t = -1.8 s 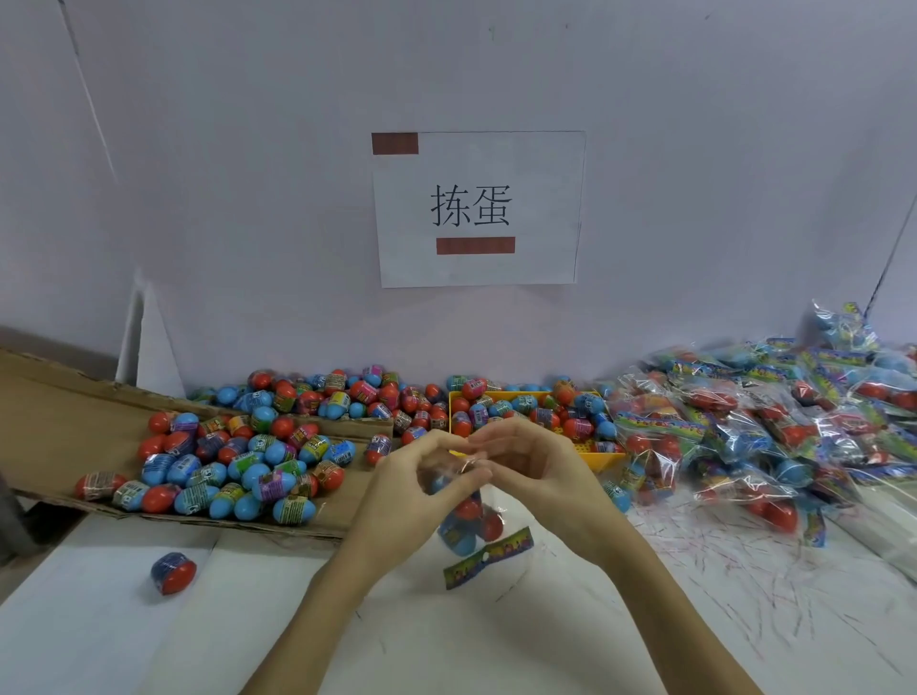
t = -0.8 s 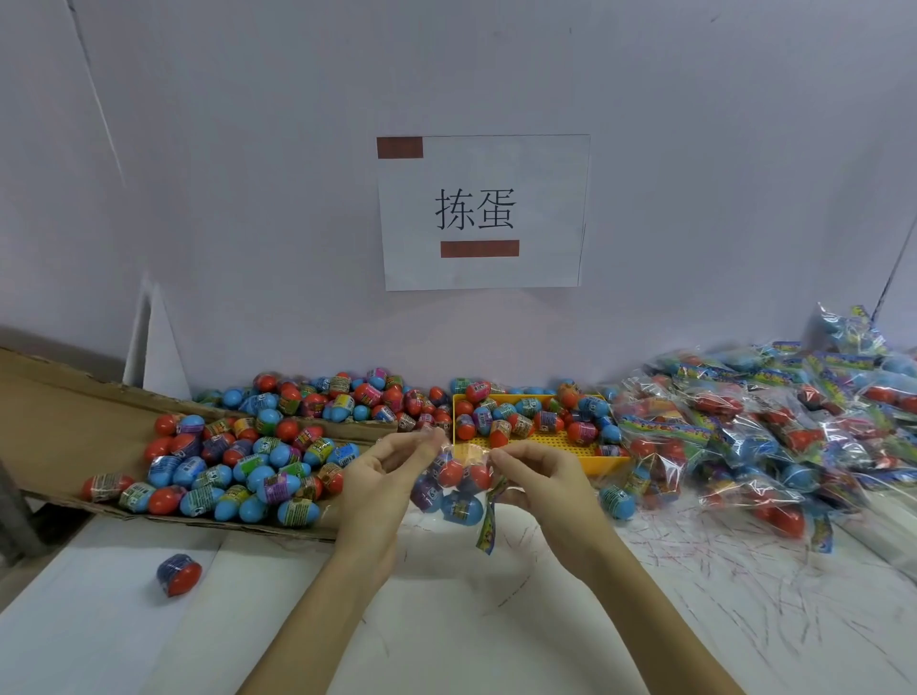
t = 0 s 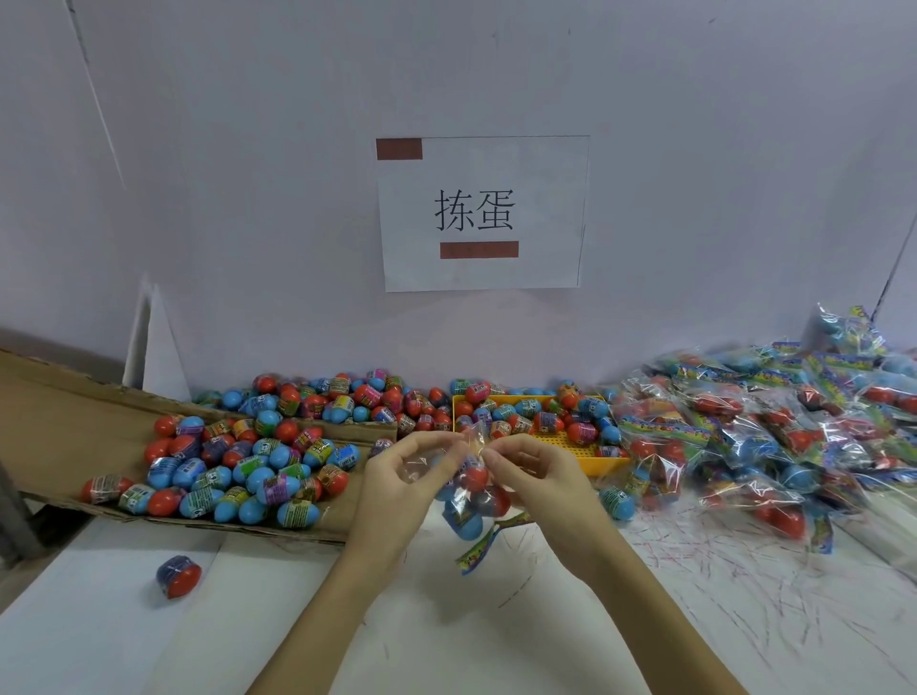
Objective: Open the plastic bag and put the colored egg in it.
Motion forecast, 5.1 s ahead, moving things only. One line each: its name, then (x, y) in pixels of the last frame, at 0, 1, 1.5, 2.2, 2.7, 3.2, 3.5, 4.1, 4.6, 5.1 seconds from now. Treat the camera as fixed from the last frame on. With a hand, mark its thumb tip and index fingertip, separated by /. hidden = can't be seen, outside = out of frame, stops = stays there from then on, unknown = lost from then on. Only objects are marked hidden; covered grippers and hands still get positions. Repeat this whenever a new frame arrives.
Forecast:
clear bag filled with colored eggs: (474, 497) (463, 496) (483, 476) (481, 491) (485, 500) (473, 502) (456, 482) (499, 455) (472, 459) (481, 460)
left hand: (461, 444)/(462, 435) (460, 448)/(449, 427) (444, 443)/(445, 434) (445, 450)/(447, 432) (446, 443)/(444, 436) (454, 444)/(457, 448) (427, 431)/(427, 433) (455, 434)/(459, 437) (429, 443)/(430, 433) (435, 437)/(438, 445)
right hand: (484, 452)/(477, 454) (487, 443)/(481, 452) (513, 425)/(502, 433) (507, 426)/(489, 446) (513, 429)/(498, 461) (503, 436)/(477, 448) (501, 445)/(486, 457) (522, 432)/(487, 457) (495, 461)/(490, 435) (532, 419)/(526, 425)

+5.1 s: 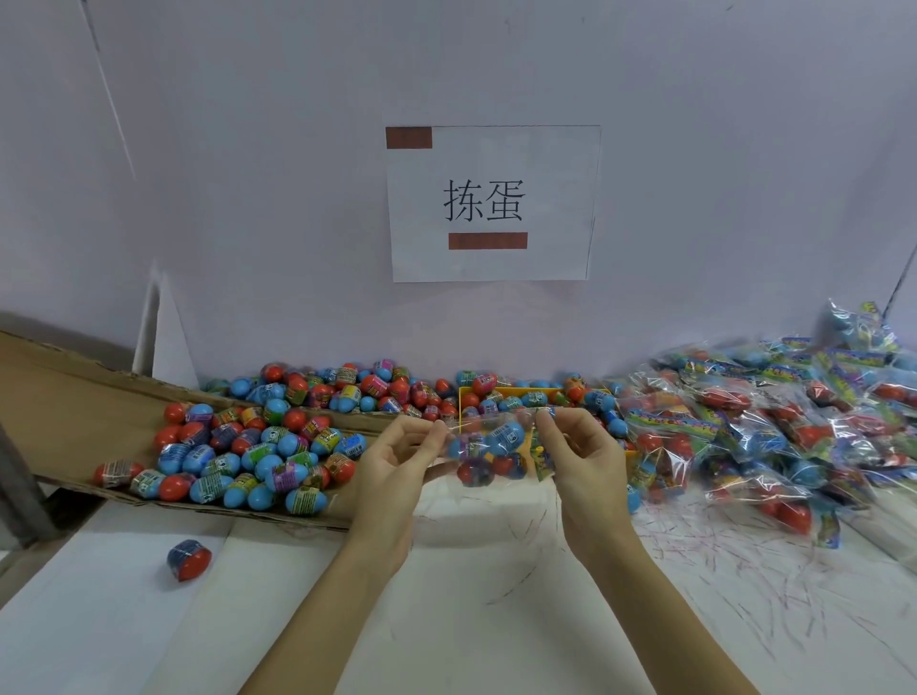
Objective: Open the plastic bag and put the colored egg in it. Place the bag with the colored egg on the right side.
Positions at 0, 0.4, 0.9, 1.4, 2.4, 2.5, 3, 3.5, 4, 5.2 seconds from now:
clear bag filled with colored eggs: (489, 450) (479, 454) (509, 434) (483, 507) (479, 495) (481, 496) (510, 454) hidden hidden hidden
large clear package of spare bags: (891, 530) (891, 530) (891, 530) (891, 530) (891, 530) (891, 530) (891, 530) (891, 530) (891, 530) outside
left hand: (443, 426)/(445, 435) (431, 424)/(436, 436) (495, 468)/(465, 406) (463, 462)/(461, 435) (465, 451)/(469, 456) (466, 449)/(467, 453) (434, 431)/(460, 431) (444, 442)/(463, 465) (465, 451)/(482, 474) (492, 468)/(508, 495)
right hand: (540, 410)/(533, 416) (529, 424)/(522, 437) (565, 406)/(551, 418) (551, 403)/(513, 422) (511, 429)/(487, 445) (504, 439)/(487, 451) (546, 409)/(531, 432) (642, 446)/(623, 444) (832, 527)/outside (881, 509)/outside

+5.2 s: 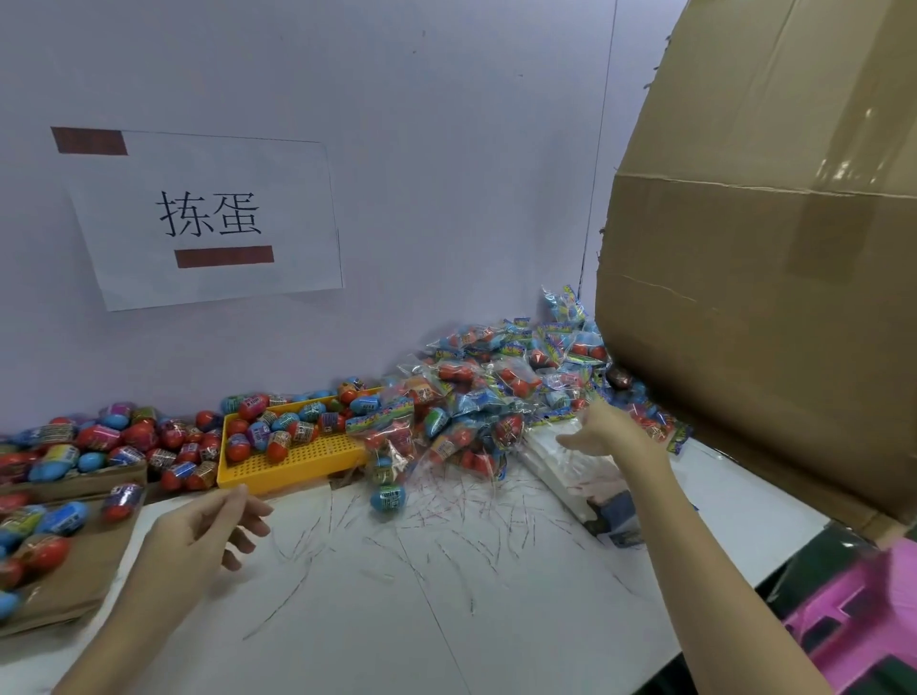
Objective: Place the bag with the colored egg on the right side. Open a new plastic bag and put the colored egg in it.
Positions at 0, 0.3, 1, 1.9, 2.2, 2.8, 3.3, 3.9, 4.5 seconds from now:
stack of empty clear bags: hidden hidden (553, 457) (529, 485) (371, 562) (237, 594) (236, 595) (239, 609) (239, 609)
single clear bag with printed header: hidden hidden hidden hidden hidden (265, 574) (264, 567) (310, 452) (215, 523)
large clear package of spare bags: (590, 480) (609, 478) (624, 477) (616, 489) (596, 477) (424, 510) stops
left hand: (243, 494)/(266, 516) (368, 484)/(382, 505) (532, 474)/(525, 474) (484, 494)/(480, 496) (325, 564)/(323, 534) (224, 576)/(239, 536) (197, 540)/(205, 558) (200, 511)/(218, 485) (210, 486)/(210, 500)
right hand: (563, 436)/(589, 437) (539, 446)/(581, 436) (571, 463)/(575, 428) (597, 444)/(587, 429) (584, 438)/(586, 412) (301, 477)/(302, 471) (303, 501)/(303, 478) (358, 446)/(361, 446) (275, 474)/(278, 424)

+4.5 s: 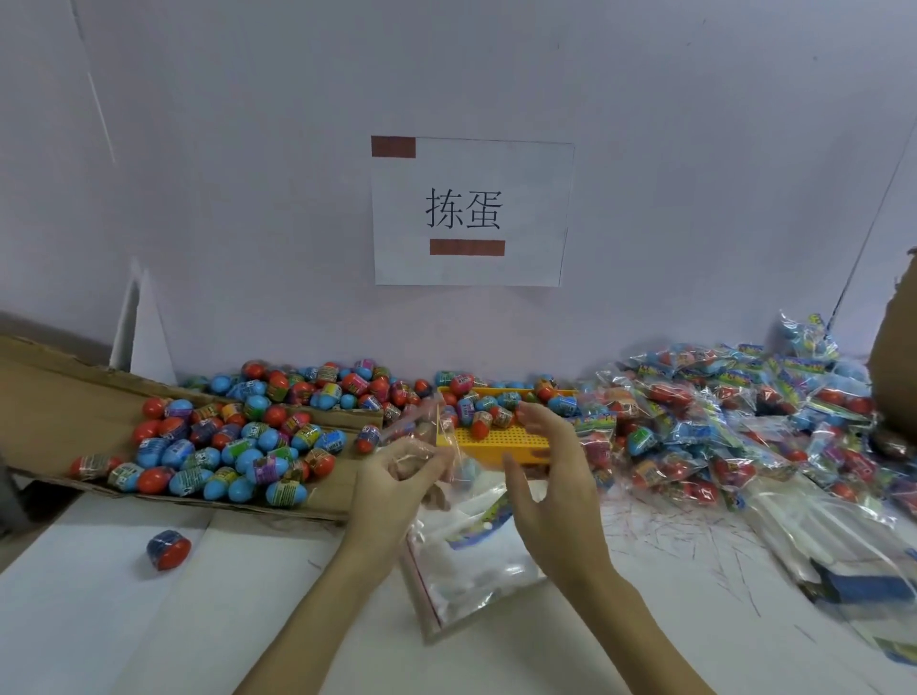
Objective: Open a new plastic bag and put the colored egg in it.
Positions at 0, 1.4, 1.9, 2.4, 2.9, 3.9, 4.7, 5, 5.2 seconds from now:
single clear bag with printed header: (451, 480) (431, 511) (434, 511) (437, 514) (443, 503) (399, 466) (423, 473) (436, 482) (433, 475)
blue egg with green label: hidden hidden hidden hidden hidden (473, 476) (497, 405) (463, 418) (460, 415)
left hand: (453, 448)/(447, 459) (460, 478)/(446, 460) (462, 491)/(453, 457) (483, 515)/(461, 458) (481, 508)/(452, 443) (419, 460)/(408, 448) (440, 472)/(430, 457) (457, 474)/(448, 456) (452, 465)/(439, 444)
right hand: (506, 452)/(518, 407) (460, 463)/(463, 451) (468, 464)/(461, 461) (463, 466)/(448, 482) (466, 453)/(435, 459) (455, 484)/(459, 460) (490, 410)/(503, 378) (467, 427)/(461, 393) (461, 428)/(467, 396)

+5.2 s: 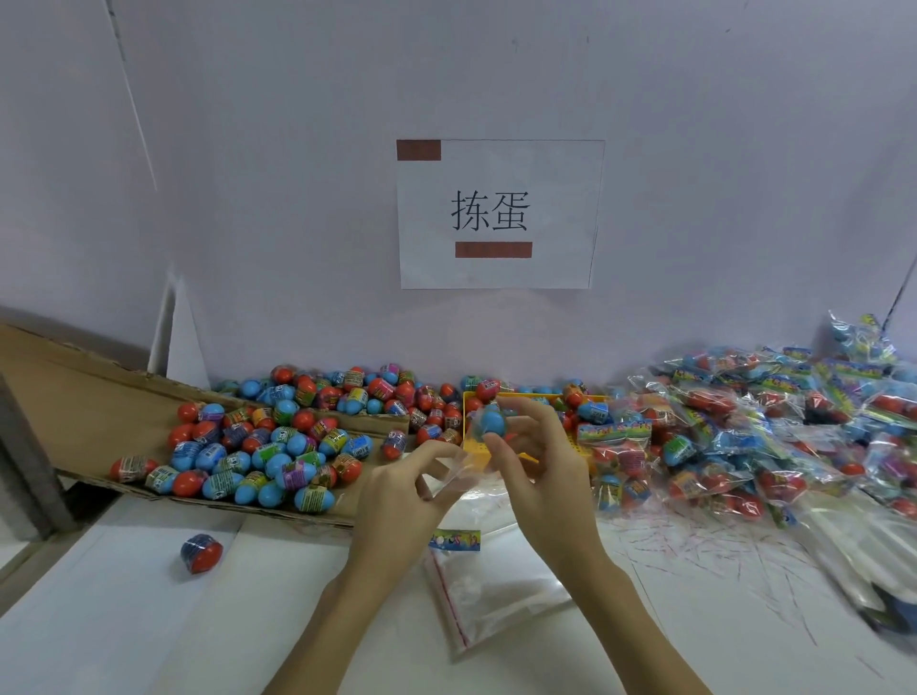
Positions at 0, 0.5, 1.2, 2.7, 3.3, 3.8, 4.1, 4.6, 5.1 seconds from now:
single clear bag with printed header: (461, 484) (454, 483) (465, 506) (454, 470) (457, 475) (461, 476) (458, 485) stops
blue egg with green label: (489, 423) (458, 453) hidden (427, 474) (437, 476) (439, 479) (443, 478) (445, 485) (451, 485)
red egg with orange label: (509, 431) (509, 431) (509, 431) (527, 424) (480, 446) (472, 465) (472, 468) hidden hidden
left hand: (480, 475)/(466, 452) (480, 473)/(460, 428) (485, 486)/(475, 463) (467, 464)/(454, 447) (473, 476)/(464, 440) (474, 481)/(465, 440) (475, 482)/(465, 437) (480, 485)/(475, 438) (485, 483)/(475, 450)
right hand: (489, 436)/(495, 403) (471, 454)/(468, 435) (445, 494)/(428, 494) (518, 437)/(529, 410) (485, 462)/(468, 428) (462, 479)/(458, 446) (459, 486)/(462, 456) (468, 480)/(458, 467) (493, 466)/(471, 470)

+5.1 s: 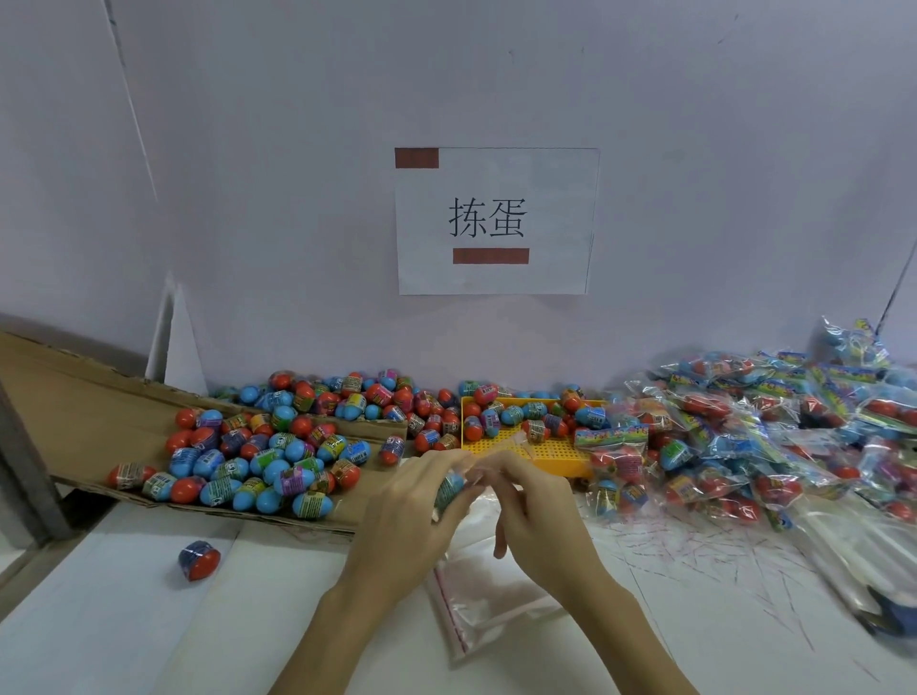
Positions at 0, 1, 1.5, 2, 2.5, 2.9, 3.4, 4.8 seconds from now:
single clear bag with printed header: (458, 496) (428, 468) (422, 466) (433, 463) (436, 474) (440, 475) (413, 474) (434, 475)
blue egg with green label: (450, 490) (405, 475) (403, 467) (421, 476) (427, 490) (419, 502) (410, 515) hidden
red egg with orange label: hidden (432, 471) (434, 458) (447, 469) (443, 478) (439, 484) (435, 491) hidden
red egg with purple label: (473, 428) (490, 418) (497, 413) (499, 422) (465, 448) (436, 469) (401, 465) (430, 477)
blue egg with purple label: (490, 421) hidden hidden hidden hidden hidden (494, 424) (454, 452)
left hand: (483, 488)/(474, 456) (458, 486)/(426, 451) (447, 455)/(426, 438) (469, 471)/(438, 436) (477, 478)/(453, 433) (458, 483)/(445, 452) (433, 459)/(412, 448) (466, 483)/(441, 437)
right hand: (491, 472)/(469, 476) (481, 438)/(465, 408) (509, 422)/(512, 405) (488, 427)/(501, 420) (467, 460)/(457, 418) (459, 477)/(430, 447) (509, 425)/(490, 403) (466, 463)/(458, 437)

